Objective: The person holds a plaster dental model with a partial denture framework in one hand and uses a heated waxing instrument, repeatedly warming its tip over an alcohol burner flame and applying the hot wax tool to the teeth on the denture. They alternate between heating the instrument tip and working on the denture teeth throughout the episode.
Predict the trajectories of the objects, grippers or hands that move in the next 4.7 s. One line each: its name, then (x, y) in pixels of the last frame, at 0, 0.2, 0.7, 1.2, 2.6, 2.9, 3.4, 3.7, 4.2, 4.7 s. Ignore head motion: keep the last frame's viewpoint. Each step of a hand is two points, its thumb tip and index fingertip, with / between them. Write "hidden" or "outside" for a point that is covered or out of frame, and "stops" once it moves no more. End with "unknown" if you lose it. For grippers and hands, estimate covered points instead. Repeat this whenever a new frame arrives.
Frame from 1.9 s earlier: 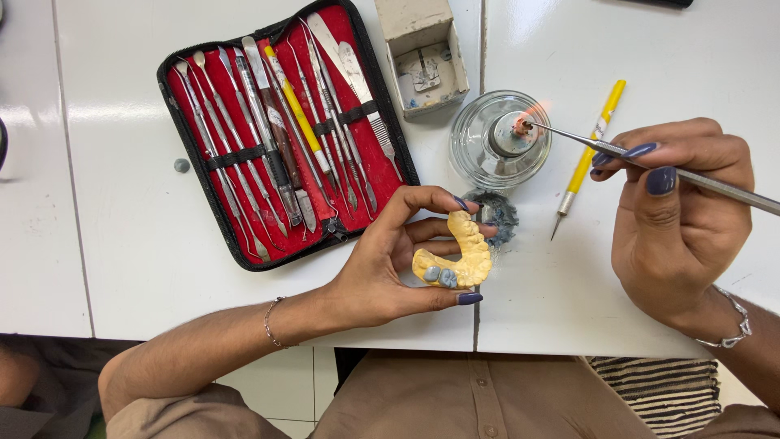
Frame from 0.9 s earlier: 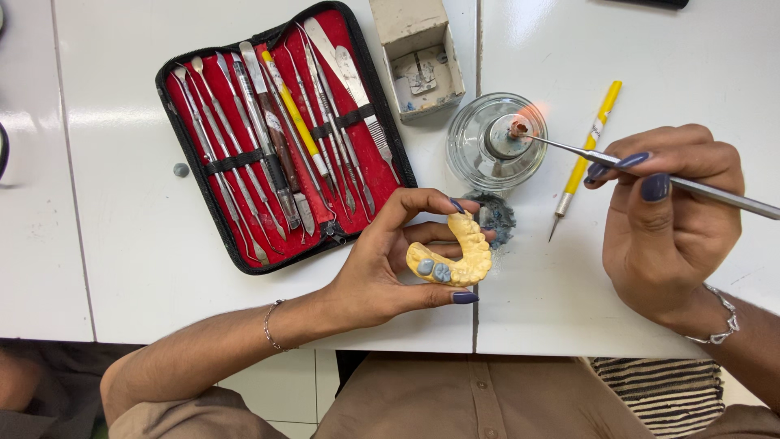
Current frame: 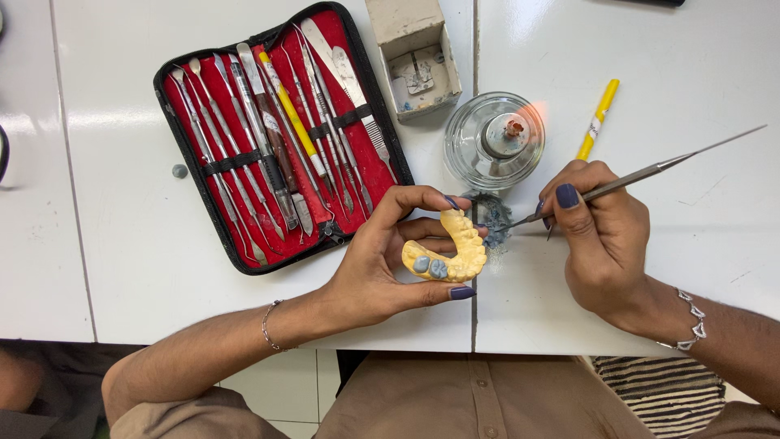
yellow plaster dental model: (453, 254) (452, 254) (457, 259) (459, 262) (473, 267) stops
metal waxing instrument: (628, 179) (620, 172) (698, 162) (680, 168) (628, 291) (630, 297) (629, 303) stops
left hand: (454, 293)/(446, 210) (454, 293)/(446, 209) (457, 302)/(450, 214) (463, 302)/(457, 212) (477, 312)/(473, 213) stops
right hand: (564, 194)/(553, 206) (562, 187)/(551, 201) (682, 157)/(650, 170) (655, 171)/(630, 152) (578, 295)/(551, 284) (578, 298)/(551, 290) (574, 303)/(555, 298) (570, 299)/(552, 292) (570, 299)/(553, 293) (567, 305)/(549, 297)

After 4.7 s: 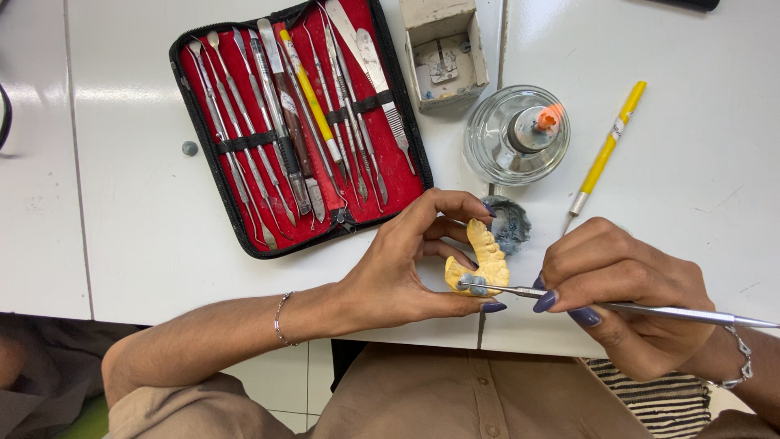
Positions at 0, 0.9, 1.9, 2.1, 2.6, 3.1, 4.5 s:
yellow plaster dental model: (481, 265) (481, 265) (480, 265) (480, 265) (485, 263) (485, 257) (471, 245)
metal waxing instrument: (639, 309) (637, 303) (640, 302) (640, 301) (696, 194) (701, 190) (691, 201)
left hand: (483, 305)/(483, 211) (481, 308)/(484, 212) (480, 309)/(483, 214) (482, 310)/(483, 213) (474, 302)/(485, 218) (483, 299)/(460, 219) (471, 284)/(439, 206)
right hand: (577, 307)/(560, 297) (577, 302)/(562, 292) (583, 298)/(567, 292) (574, 303)/(561, 292) (672, 200)/(681, 185) (678, 193)/(671, 178) (670, 205)/(631, 215)

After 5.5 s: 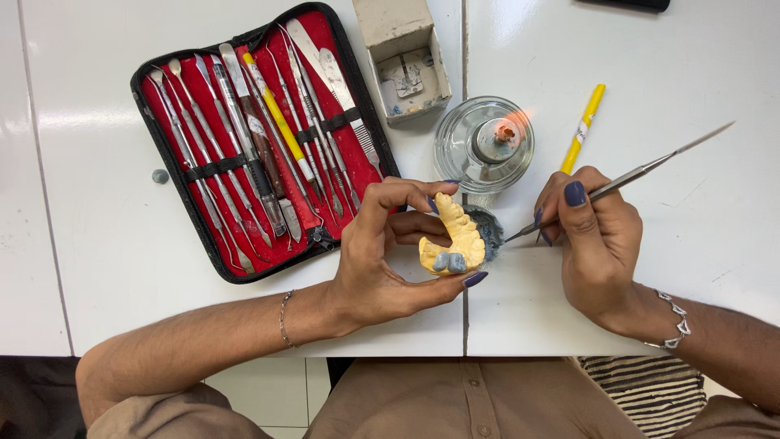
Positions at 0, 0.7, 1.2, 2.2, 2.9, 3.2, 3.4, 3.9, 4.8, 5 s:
yellow plaster dental model: (457, 243) (457, 249) (454, 261) (478, 272) (472, 268) stops
metal waxing instrument: (617, 183) (674, 183) (670, 175) (666, 179) (666, 244) (661, 246) (662, 246) (661, 245) (664, 251) (667, 250)
left hand: (467, 275)/(430, 201) (463, 286)/(439, 206) (438, 284)/(442, 179) (444, 241)/(511, 239) (440, 234)/(502, 234) stops
right hand: (574, 192)/(554, 219) (679, 176)/(639, 193) (671, 179)/(634, 161) (671, 181)/(636, 178) (652, 237)/(630, 235) (649, 239)/(625, 240) (648, 239)/(625, 241) (649, 240)/(624, 239) (653, 242)/(629, 244) (656, 240)/(632, 241)

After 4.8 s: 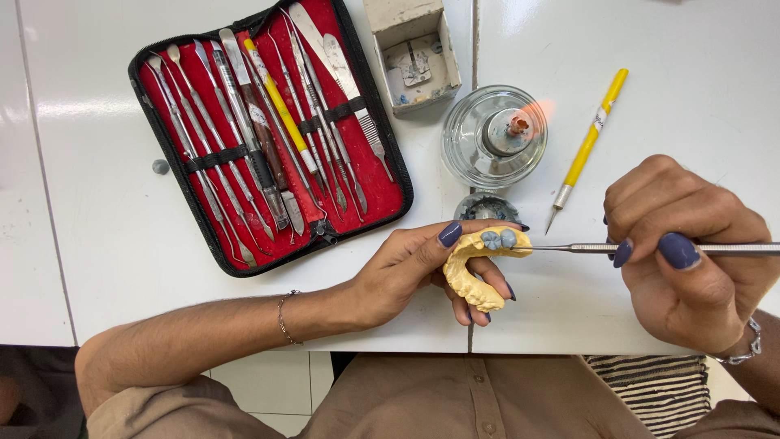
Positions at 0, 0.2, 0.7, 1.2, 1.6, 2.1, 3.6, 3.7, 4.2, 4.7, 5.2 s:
yellow plaster dental model: (477, 262) (477, 262) (475, 261) (475, 260) (475, 260) (478, 258) (488, 273) (489, 273) (492, 274) (494, 276) (493, 283)
metal waxing instrument: (680, 249) (683, 248) (678, 252) (688, 247) (681, 247) (704, 230) (666, 195) (668, 193) (664, 190) (666, 190) (687, 189)
left hand: (444, 227)/(507, 227) (443, 228)/(506, 228) (443, 229)/(507, 229) (444, 227)/(507, 227) (445, 225)/(507, 227) (437, 238)/(507, 218) (479, 317)/(491, 219) (484, 319)/(492, 220) (478, 314)/(491, 229) (478, 318)/(490, 229) (479, 326)/(489, 230)
right hand: (668, 239)/(642, 240) (672, 237)/(646, 238) (671, 240)/(641, 241) (680, 232)/(652, 236) (674, 232)/(650, 234) (716, 226)/(680, 215) (650, 195)/(633, 176) (651, 195)/(638, 174) (648, 191)/(632, 172) (653, 191)/(641, 167) (675, 192)/(658, 167)

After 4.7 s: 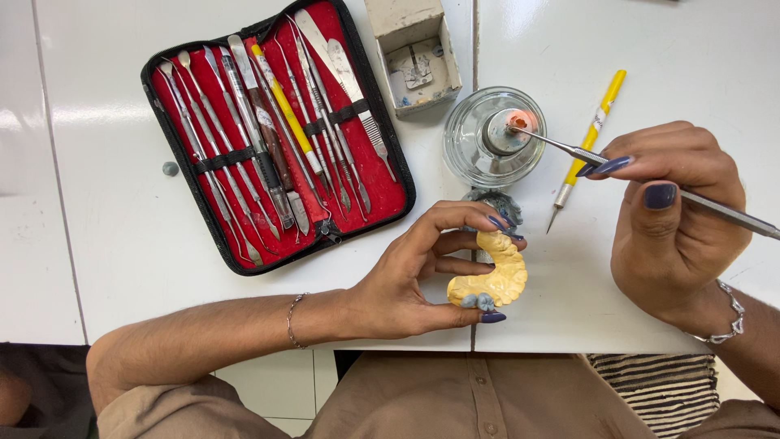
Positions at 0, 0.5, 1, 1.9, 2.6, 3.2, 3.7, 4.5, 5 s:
yellow plaster dental model: (496, 276) (495, 283) (494, 275) (484, 277) (471, 257) (474, 254) (479, 258) (510, 320) (512, 314)
metal waxing instrument: (665, 189) (686, 188) (678, 168) (682, 178) (665, 187) (658, 211) (652, 196) (671, 308) (660, 335)
left hand: (480, 318)/(492, 229) (482, 326)/(491, 230) (483, 319)/(484, 235) (477, 319)/(464, 231) (475, 295)/(441, 213) (473, 292)/(446, 219) (476, 298)/(453, 217) (492, 340)/(522, 291) (491, 345)/(539, 264)
right hand: (652, 190)/(640, 167) (674, 190)/(657, 166) (660, 172)/(664, 150) (666, 181)/(663, 165) (646, 186)/(619, 204) (628, 203)/(611, 209) (609, 197)/(590, 209) (674, 304)/(651, 287) (651, 324)/(630, 311)

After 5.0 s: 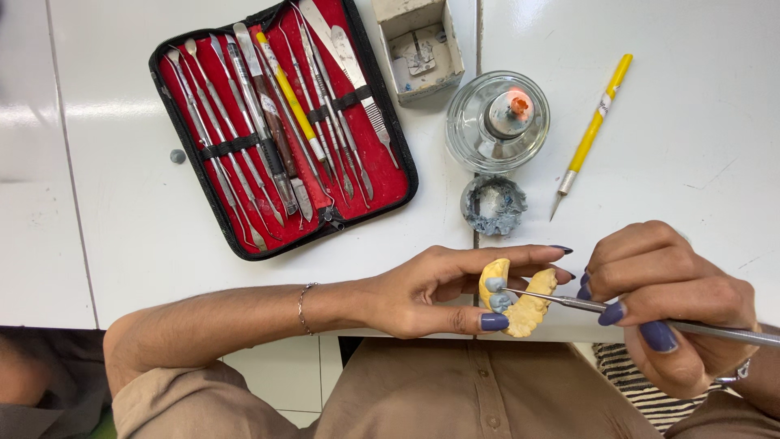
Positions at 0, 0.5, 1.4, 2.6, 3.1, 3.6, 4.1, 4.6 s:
yellow plaster dental model: (514, 302) (515, 302) (514, 300) (495, 281) (482, 265) (495, 258) (496, 251) (495, 251)
metal waxing instrument: (664, 323) (664, 322) (663, 326) (655, 186) (646, 195) (650, 198) (658, 201) (653, 192)
left hand: (492, 332)/(542, 253) (494, 331)/(543, 254) (493, 326)/(539, 263) (482, 316)/(519, 241) (477, 293)/(508, 213) (476, 290)/(512, 204) (485, 279)/(485, 210) (488, 284)/(495, 211)
right hand: (656, 312)/(634, 299) (654, 307)/(632, 299) (652, 308)/(632, 302) (629, 182)/(627, 167) (604, 183)/(612, 166) (597, 177)/(618, 175) (606, 189)/(612, 174) (620, 187)/(620, 169)

